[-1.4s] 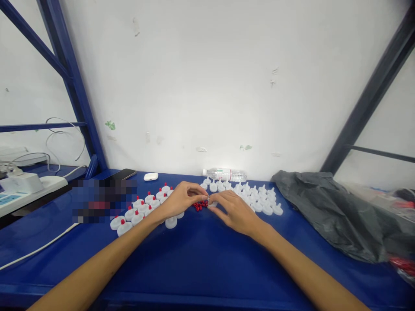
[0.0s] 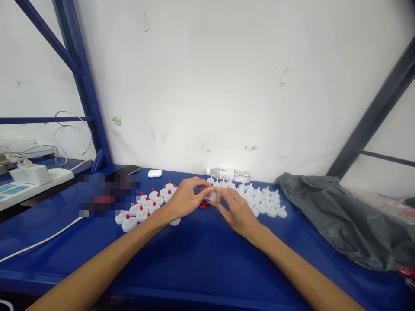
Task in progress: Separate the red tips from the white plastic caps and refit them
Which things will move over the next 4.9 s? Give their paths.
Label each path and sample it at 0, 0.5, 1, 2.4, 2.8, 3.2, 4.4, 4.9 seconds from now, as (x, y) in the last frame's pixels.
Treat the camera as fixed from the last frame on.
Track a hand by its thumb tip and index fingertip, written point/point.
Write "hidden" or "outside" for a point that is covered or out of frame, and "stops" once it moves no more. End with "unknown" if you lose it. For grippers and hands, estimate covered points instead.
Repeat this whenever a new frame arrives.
white plastic spout cap: (212, 197) (192, 208) (192, 209) (179, 204) stops
white plastic spout cap: (207, 194) (207, 194) (207, 194) (212, 195) (212, 194) (209, 194) (201, 183) (183, 184)
left hand: (211, 188)/(213, 191) (195, 200)/(192, 206) (189, 204)/(190, 208) (200, 182)/(201, 185) (207, 187)/(208, 190) (206, 188)/(204, 197) (197, 179)/(196, 184) (176, 181)/(182, 186)
right hand: (216, 202)/(214, 202) (219, 197)/(217, 195) (215, 201)/(210, 198) (210, 199)/(207, 195) (210, 200)/(211, 197) (213, 201)/(211, 205) (211, 193)/(208, 190) (218, 192)/(214, 193)

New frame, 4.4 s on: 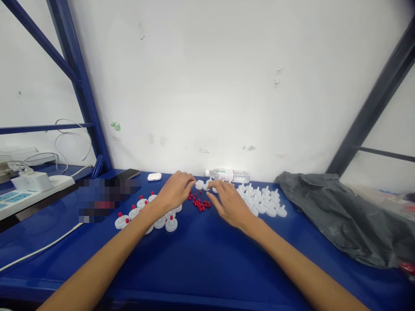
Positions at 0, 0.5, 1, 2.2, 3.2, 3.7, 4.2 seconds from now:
white plastic spout cap: (199, 185) (182, 187) (178, 191) hidden hidden hidden hidden
left hand: (195, 181)/(195, 186) (175, 184)/(181, 188) (167, 189)/(178, 190) (188, 197)/(191, 199) (204, 195)/(209, 195) (204, 193)/(206, 196) (204, 190)/(206, 194)
right hand: (210, 195)/(206, 192) (217, 194)/(213, 194) (218, 192)/(216, 193) (221, 196)/(220, 191) (214, 201)/(210, 199) (221, 201)/(211, 207) (214, 199)/(208, 205)

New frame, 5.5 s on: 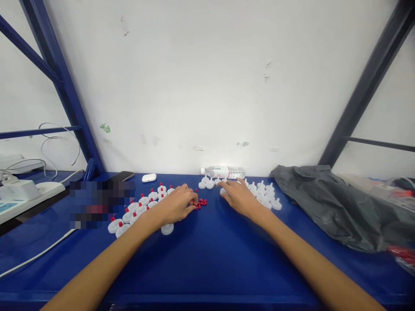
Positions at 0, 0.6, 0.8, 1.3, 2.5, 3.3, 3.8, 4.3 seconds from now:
white plastic spout cap: (223, 192) (210, 193) (209, 194) (206, 193) (159, 175) hidden hidden hidden
small red tip: (196, 204) (202, 191) (202, 192) hidden hidden hidden hidden hidden
left hand: (195, 205)/(196, 207) (200, 193)/(205, 193) (200, 193)/(205, 193) (197, 192)/(201, 198) (160, 177)/(166, 177) (177, 185)/(179, 191) (182, 190)/(181, 185) (178, 184)/(181, 187)
right hand: (223, 192)/(218, 187) (209, 199)/(203, 187) (208, 200)/(203, 189) (213, 197)/(206, 203) (213, 190)/(209, 185) (206, 188)/(202, 183) stops

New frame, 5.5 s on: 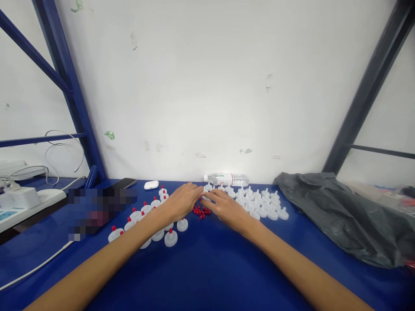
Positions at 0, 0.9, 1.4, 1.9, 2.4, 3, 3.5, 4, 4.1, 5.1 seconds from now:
white plastic spout cap: (202, 195) (180, 183) (171, 192) hidden hidden hidden hidden hidden hidden hidden
white plastic spout cap: hidden hidden hidden (212, 195) (212, 196) (205, 196) (204, 196) (204, 193) (204, 196) (179, 191)
left hand: (202, 194)/(199, 201) (178, 179)/(175, 182) (175, 185)/(175, 188) unknown
right hand: (211, 205)/(201, 204) (208, 197)/(203, 192) (210, 199)/(208, 190) (211, 201)/(208, 192) (211, 202)/(209, 195) (207, 202)/(203, 201) (210, 204)/(200, 202) (217, 206)/(204, 210) (217, 206)/(204, 209) (210, 198)/(205, 196)

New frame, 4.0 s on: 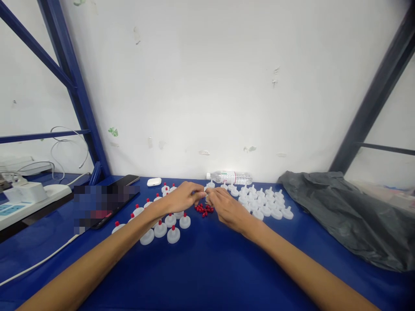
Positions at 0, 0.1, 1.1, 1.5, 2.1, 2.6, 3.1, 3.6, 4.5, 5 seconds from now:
white plastic spout cap: (207, 191) (207, 193) (182, 188) (183, 191) hidden hidden hidden hidden hidden hidden
white plastic spout cap: (206, 189) (206, 189) (206, 189) (206, 189) (210, 192) (210, 194) (213, 196) (208, 193) (208, 188) (209, 188)
left hand: (206, 193)/(197, 203) (207, 193)/(197, 203) (180, 184)/(184, 187) (183, 184)/(186, 186) (188, 194)/(190, 195) (187, 189)/(187, 189) (192, 188)/(192, 188) (201, 187)/(200, 190) (204, 185)/(201, 193) (204, 183)/(199, 194)
right hand: (220, 204)/(207, 207) (220, 204)/(207, 207) (213, 196)/(208, 194) (208, 199)/(204, 192) (210, 196)/(207, 193) (210, 198)/(207, 194) (211, 200)/(209, 198) (210, 198)/(205, 197) (211, 195)/(209, 195) (210, 194)/(206, 195)

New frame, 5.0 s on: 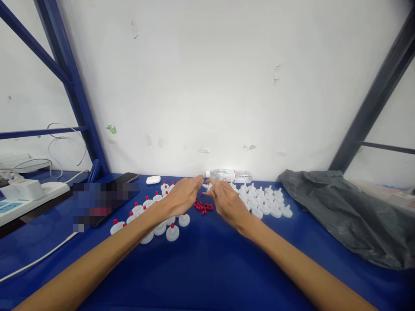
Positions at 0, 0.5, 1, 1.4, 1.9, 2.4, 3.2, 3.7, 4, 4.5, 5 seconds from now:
white plastic spout cap: (208, 187) (199, 183) (189, 188) (189, 189) (189, 189) (189, 189) hidden hidden hidden hidden hidden
white plastic spout cap: (210, 183) (210, 183) (210, 183) (210, 183) (206, 182) (209, 189) (204, 188) (203, 187) stops
left hand: (203, 181)/(198, 192) (194, 179)/(191, 184) (184, 184)/(187, 186) (182, 183)/(190, 182) (185, 189)/(190, 192) (189, 188)/(191, 191) (201, 182)/(201, 185) (202, 182)/(200, 189) (201, 180)/(194, 196) (200, 177)/(193, 192) (199, 180)/(193, 192)
right hand: (209, 192)/(205, 194) (205, 193)/(203, 188) (212, 191)/(209, 190) (212, 192)/(209, 191) (205, 186)/(205, 182) (209, 192)/(207, 191) (204, 193)/(205, 195) (206, 192)/(204, 196) (205, 192)/(202, 198) (201, 191)/(201, 198) (203, 194)/(203, 201)

